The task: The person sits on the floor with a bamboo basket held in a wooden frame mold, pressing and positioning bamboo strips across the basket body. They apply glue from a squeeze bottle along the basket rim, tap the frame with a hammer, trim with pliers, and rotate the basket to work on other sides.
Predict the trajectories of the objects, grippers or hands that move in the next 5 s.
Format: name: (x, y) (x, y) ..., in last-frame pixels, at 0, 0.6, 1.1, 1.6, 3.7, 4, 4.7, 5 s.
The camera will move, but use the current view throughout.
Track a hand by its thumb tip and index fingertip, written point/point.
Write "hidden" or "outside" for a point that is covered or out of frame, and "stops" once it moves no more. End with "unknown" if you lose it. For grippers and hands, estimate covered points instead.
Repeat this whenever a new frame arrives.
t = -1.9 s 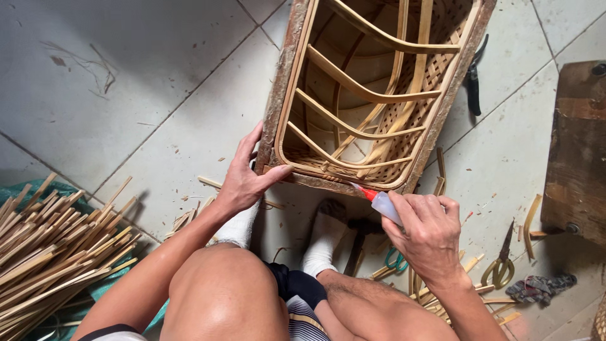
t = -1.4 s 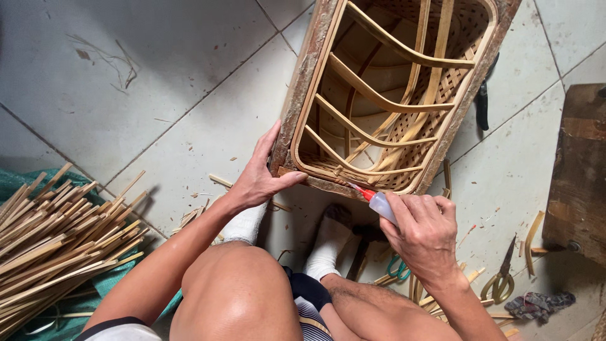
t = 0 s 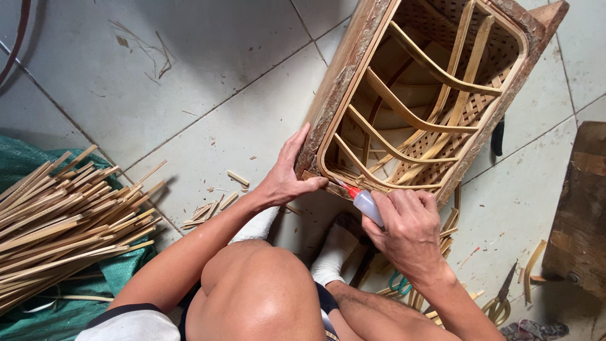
bamboo basket in wooden mold: (421, 99) (406, 84) (401, 81) (394, 82) (397, 90) (401, 90) (378, 97) (374, 95)
glue bottle with red nozzle: (365, 204) (391, 111) (344, 80) (382, 41) outside outside (445, 171) (472, 140)
left hand: (323, 184)/(306, 121) (282, 154)/(286, 93) (291, 137)/(288, 104) (290, 134)/(287, 105) (284, 134)/(280, 114) (282, 136)/(279, 115) (276, 174)/(262, 120) (273, 169)/(259, 120)
right hand: (367, 216)/(376, 194) (398, 113)/(398, 89) (358, 77)/(343, 55) (382, 36)/(381, 16) outside outside (456, 170)/(437, 159) (489, 133)/(463, 128)

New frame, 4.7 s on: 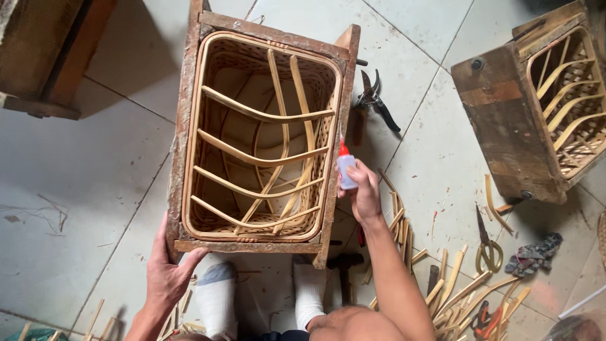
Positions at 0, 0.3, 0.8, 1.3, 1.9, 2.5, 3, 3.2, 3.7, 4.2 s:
bamboo basket in wooden mold: (262, 137) (260, 137) (263, 136) (272, 142) stops
glue bottle with red nozzle: (347, 170) (347, 136) (346, 137) (355, 218) (353, 213) (352, 246) (360, 250) (355, 244) (364, 238) (344, 248)
left hand: (206, 249)/(169, 211) (200, 247)/(168, 211) (203, 244)/(171, 208) (229, 267)/(190, 227) (229, 265)/(189, 226) (229, 263)/(190, 225) (232, 260)/(190, 220) stops
right hand: (350, 165)/(339, 161) (351, 127)/(338, 129) (351, 125)/(337, 129) (359, 216)/(350, 214) (359, 211)/(348, 210) (355, 245)/(346, 245) (358, 259)/(362, 235) (358, 254)/(357, 233) (372, 246)/(368, 227) (348, 256)/(345, 235)

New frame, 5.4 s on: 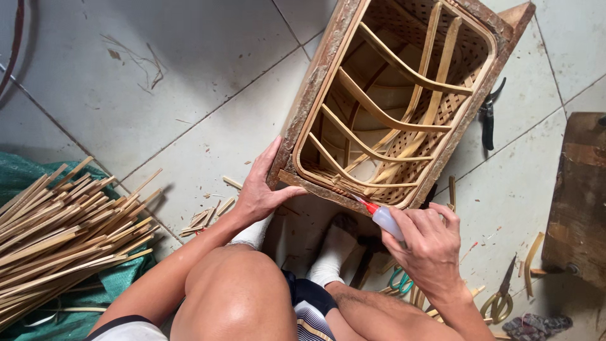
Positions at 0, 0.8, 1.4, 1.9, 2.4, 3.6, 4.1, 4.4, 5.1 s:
bamboo basket in wooden mold: (393, 99) (383, 99) (389, 103) (390, 104) (385, 112) (377, 113) (375, 111) (371, 111) (369, 111)
glue bottle with red nozzle: (384, 220) (467, 194) (376, 76) (342, 49) (364, 27) outside (490, 3) (504, 25) (528, 51)
left hand: (303, 193)/(278, 136) (292, 91)/(301, 79) (289, 82)/(302, 73) (289, 86)/(304, 79) (288, 88)/(303, 81) (293, 89)/(303, 77) (292, 92)/(301, 78) (290, 94)/(299, 80) (287, 94)/(292, 80)
right hand: (387, 227)/(392, 206) (445, 202)/(465, 180) (381, 91)/(380, 62) (362, 59)/(346, 44) (378, 36)/(371, 22) (467, 4)/outside (479, 30)/(495, 3) (492, 52)/(506, 29) (518, 70)/(527, 56)

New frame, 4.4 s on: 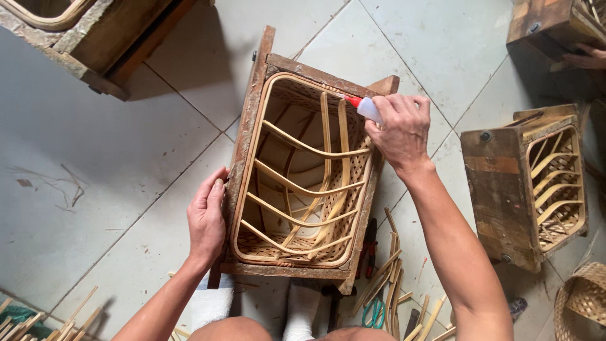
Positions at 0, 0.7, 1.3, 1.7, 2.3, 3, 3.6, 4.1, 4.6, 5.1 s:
bamboo basket in wooden mold: (301, 169) (299, 169) (286, 170) (285, 168) (289, 168) (289, 165) (289, 162) (288, 161) (300, 167) (310, 174)
glue bottle with red nozzle: (367, 108) (390, 118) (374, 186) (378, 168) (370, 195) (358, 240) (424, 233) stops
bamboo basket in large pale wooden mold: (85, 30) (85, 30) (85, 30) (85, 30) (85, 30) (85, 30) (85, 30) (85, 30) (85, 30) outside
left hand: (219, 185)/(225, 169) (215, 185)/(219, 169) (216, 189)/(215, 171) (218, 188)/(216, 170) (218, 187)/(216, 168) (219, 186)/(215, 168) (213, 178)/(212, 162) (204, 170)/(207, 157) (35, 1)/outside outside
right hand: (372, 117)/(375, 102) (397, 124)/(399, 114) (378, 181)/(365, 185) (382, 158)/(365, 164) (375, 188)/(360, 192) (361, 235)/(351, 241) (414, 224)/(426, 223) (414, 225)/(426, 222) (361, 269)/(377, 252) (358, 254)/(369, 244)

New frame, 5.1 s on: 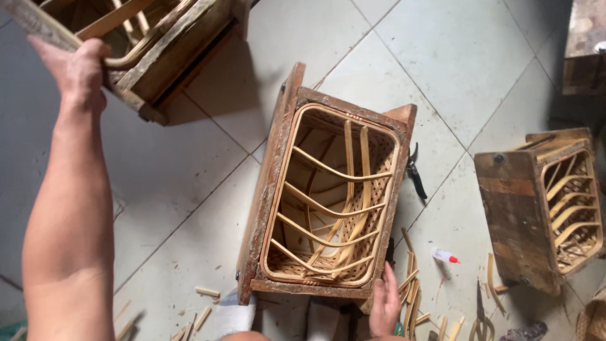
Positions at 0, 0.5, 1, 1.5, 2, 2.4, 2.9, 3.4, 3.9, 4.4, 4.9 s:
bamboo basket in wooden mold: (329, 194) (327, 195) (324, 210) (315, 214) (299, 194) (264, 175) (215, 163) (197, 119) (223, 134) (260, 120) (263, 107)
bamboo basket in large pale wooden mold: (128, 33) (130, 49) (191, 36) (314, 40) stops
pruning shears with yellow and black handles: (413, 167) (413, 167) (413, 167) (413, 167) (413, 167) (413, 167) (413, 167) (413, 167) (403, 186) outside outside
left hand: (110, 45)/(11, 4) (109, 100)/(42, 54) (151, 38)/outside (332, 72)/(323, 43) (276, 114)/(270, 106) (191, 115)/(178, 108) (94, 156)/(71, 154) (163, 186)/(134, 159) (261, 217)/(262, 193) (228, 177)/(229, 152) (228, 171)/(231, 149)
right hand: (378, 274)/(388, 264) (376, 272)/(382, 265) (371, 281)/(373, 269) (365, 291)/(367, 281) (360, 307)/(346, 302) (299, 266)/(294, 271) (289, 229)/(282, 225) (344, 156)/(362, 142) (391, 188)/(414, 186) outside (466, 293)/(484, 290)

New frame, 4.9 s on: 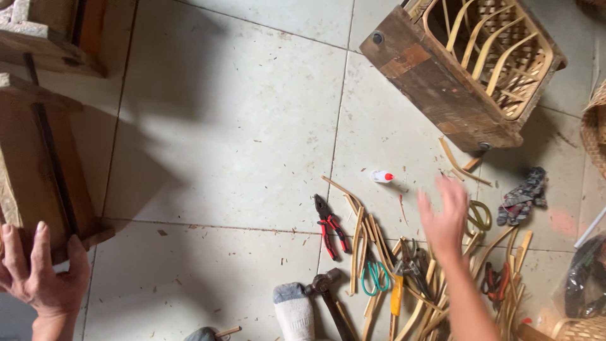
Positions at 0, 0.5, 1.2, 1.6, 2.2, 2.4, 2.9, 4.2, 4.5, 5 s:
bamboo basket in wooden mold: (33, 161) outside outside outside stops
bamboo basket in dark wooden mold: (469, 68) (460, 51) (331, 97) (276, 145) (255, 175) (251, 180) (255, 186) (269, 179) (271, 169) (274, 173)
dark hammer: (331, 301) (331, 301) (331, 301) (331, 301) (331, 301) (331, 301) (345, 303) (230, 308) (201, 238) (189, 220)
left hand: (72, 241)/(44, 224) (78, 247)/(46, 230) (95, 223)/(35, 204) (220, 241)/(209, 209) (235, 304)/(228, 280) (217, 306)/(238, 286) (228, 320)/(247, 294) (160, 263)/(190, 241) (204, 280)/(193, 246) (208, 277)/(192, 243)
right hand: (419, 193)/(438, 178) (401, 1)/(413, 24) (270, 177)/(291, 179) (285, 269)/(307, 232) (337, 267)/(342, 246) (333, 288)/(338, 278) (339, 306)/(347, 298) (254, 317)/(234, 292) (222, 248)/(202, 227) (206, 229)/(190, 204)

